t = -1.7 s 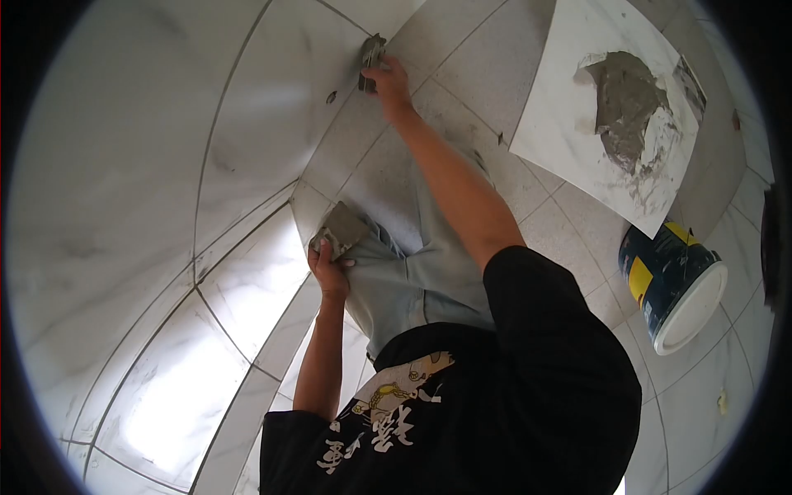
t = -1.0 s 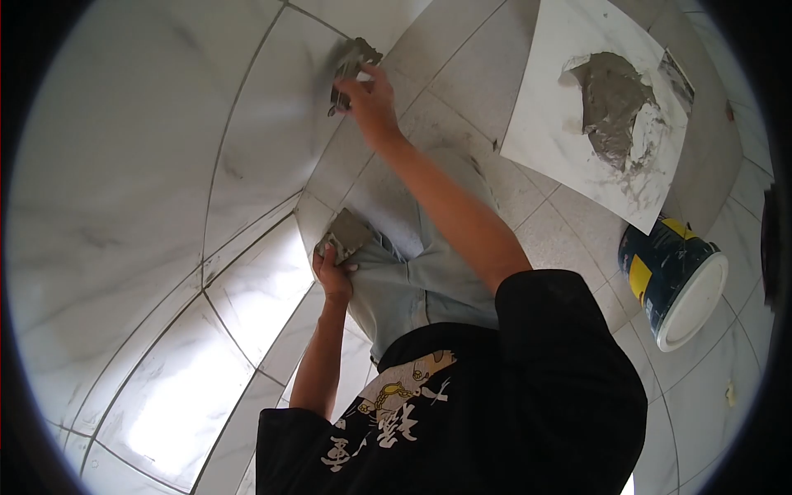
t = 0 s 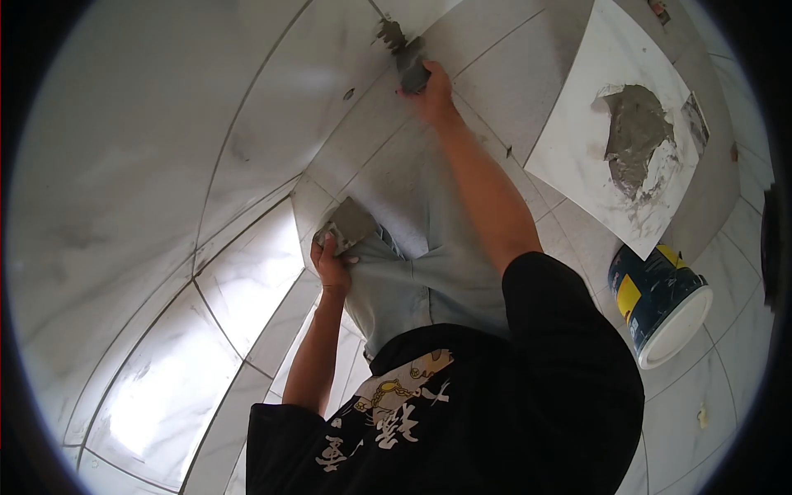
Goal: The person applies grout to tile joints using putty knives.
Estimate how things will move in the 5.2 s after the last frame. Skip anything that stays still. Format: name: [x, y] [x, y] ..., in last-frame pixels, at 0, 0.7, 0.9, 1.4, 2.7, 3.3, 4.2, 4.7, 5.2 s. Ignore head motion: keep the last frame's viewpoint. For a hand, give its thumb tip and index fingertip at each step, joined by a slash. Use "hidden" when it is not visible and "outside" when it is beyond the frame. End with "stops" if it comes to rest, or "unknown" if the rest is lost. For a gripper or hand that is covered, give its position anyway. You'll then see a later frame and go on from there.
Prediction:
grout-covered putty knife: [412, 67] [416, 42] [413, 15] [361, 32] [420, 56] [383, 2] [288, 28] outside [340, 84]
grout-covered putty knife: [345, 225] [343, 228] [344, 231] [342, 236] [341, 228] [338, 239] [340, 235] [337, 239] [335, 245]
left hand: [327, 233]/[329, 225] [327, 236]/[330, 227] [329, 240]/[331, 231] [327, 245]/[328, 234] [325, 237]/[326, 226] [322, 247]/[323, 234] [324, 245]/[324, 234] [323, 249]/[323, 235] [320, 253]/[322, 241]
right hand: [425, 60]/[413, 62] [434, 32]/[404, 33] [447, 4]/[398, 8] [333, 57]/[378, 24] [433, 44]/[418, 49] outside [263, 73]/[328, 10] outside [344, 135]/[364, 50]

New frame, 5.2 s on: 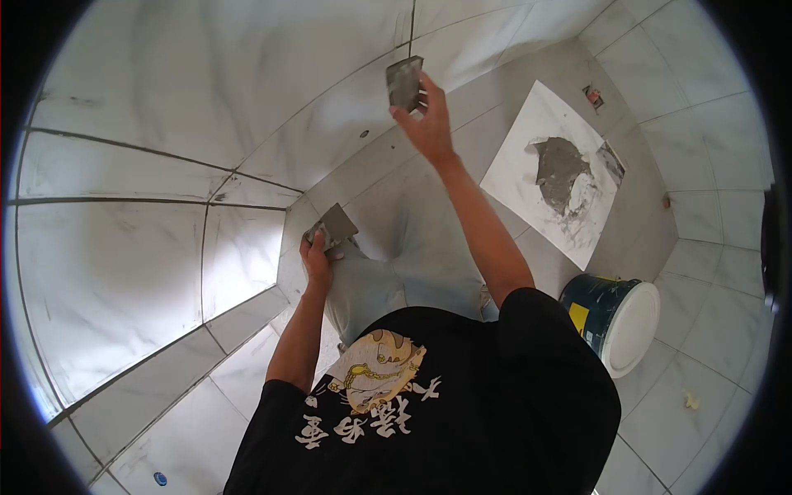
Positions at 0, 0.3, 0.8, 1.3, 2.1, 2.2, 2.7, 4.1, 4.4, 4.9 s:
grout-covered putty knife: [405, 83] [388, 72] [365, 112] [356, 88] [338, 102] [338, 116] [328, 110] [297, 134] [243, 203] [302, 157]
grout-covered putty knife: [332, 229] [330, 229] [330, 228] [327, 229] [320, 232] [320, 232] [311, 238] [300, 261] stops
left hand: [319, 231]/[321, 226] [318, 231]/[317, 226] [318, 230]/[317, 225] [314, 232]/[315, 227] [307, 237]/[310, 230] [306, 236]/[309, 229] [296, 246]/[300, 238] [289, 272]/[292, 264] stops
right hand: [398, 106]/[418, 73] [377, 97]/[397, 66] [363, 134]/[379, 103] [344, 100]/[361, 83] [326, 132]/[346, 100] [334, 139]/[350, 109] [313, 118]/[331, 97] [284, 147]/[307, 121] [242, 225]/[255, 190] [307, 174]/[316, 141]

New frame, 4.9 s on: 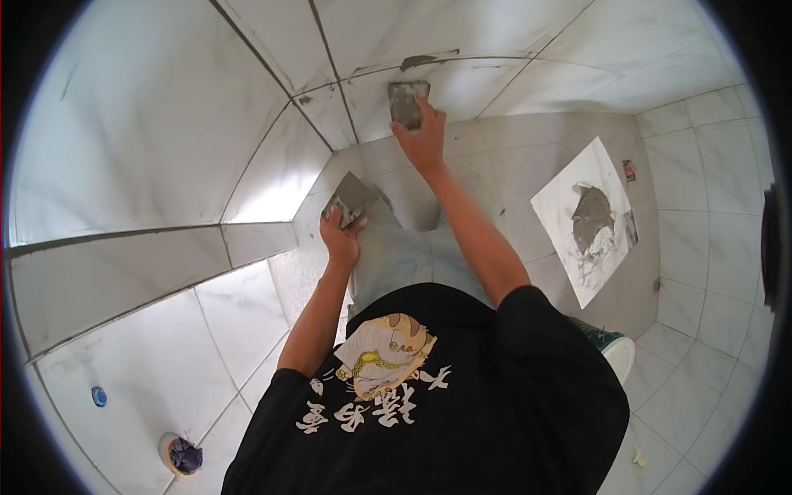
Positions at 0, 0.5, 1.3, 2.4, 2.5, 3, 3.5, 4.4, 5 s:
grout-covered putty knife: [408, 103] [379, 86] [405, 96] [461, 133] [504, 111] [490, 66] [481, 93] [550, 212] [668, 241]
grout-covered putty knife: [350, 199] [350, 199] [348, 200] [350, 158] [357, 167] [335, 227] [312, 259] [492, 188] [660, 203]
left hand: [335, 206]/[339, 200] [333, 207]/[337, 200] [332, 208]/[335, 201] [329, 166]/[342, 153] [332, 169]/[345, 157] [315, 234]/[327, 224] [297, 268]/[305, 255] [477, 195]/[490, 184] [678, 209]/[673, 202]
right hand: [405, 119]/[429, 94] [355, 99]/[378, 82] [374, 110]/[401, 94] [477, 161]/[476, 127] [514, 122]/[512, 108] [491, 71]/[497, 68] [493, 97]/[483, 94] [557, 255]/[563, 228] [664, 270]/[677, 255]

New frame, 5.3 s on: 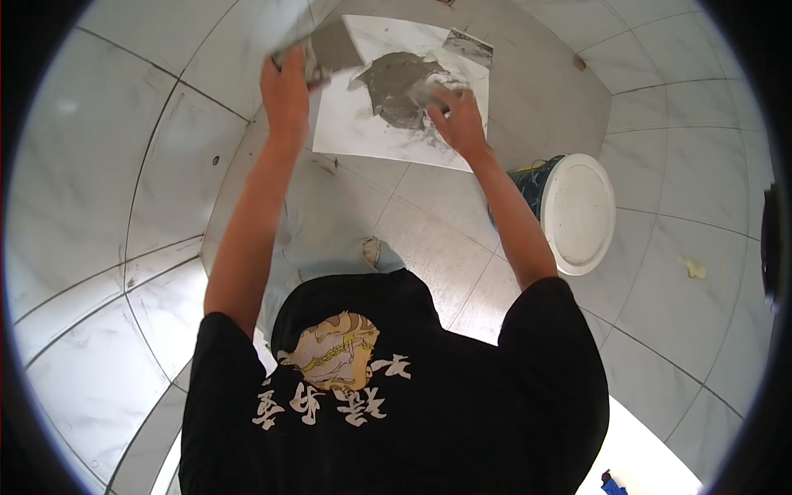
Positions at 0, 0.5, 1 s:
grout-covered putty knife: [438, 93] [454, 138] [454, 138]
grout-covered putty knife: [322, 53] [335, 132] [335, 132]
left hand: [300, 51]/[299, 51] [302, 162]/[272, 152] [271, 343]/[225, 334]
right hand: [430, 110]/[436, 92] [460, 165]/[479, 148] [323, 303]/[296, 249]

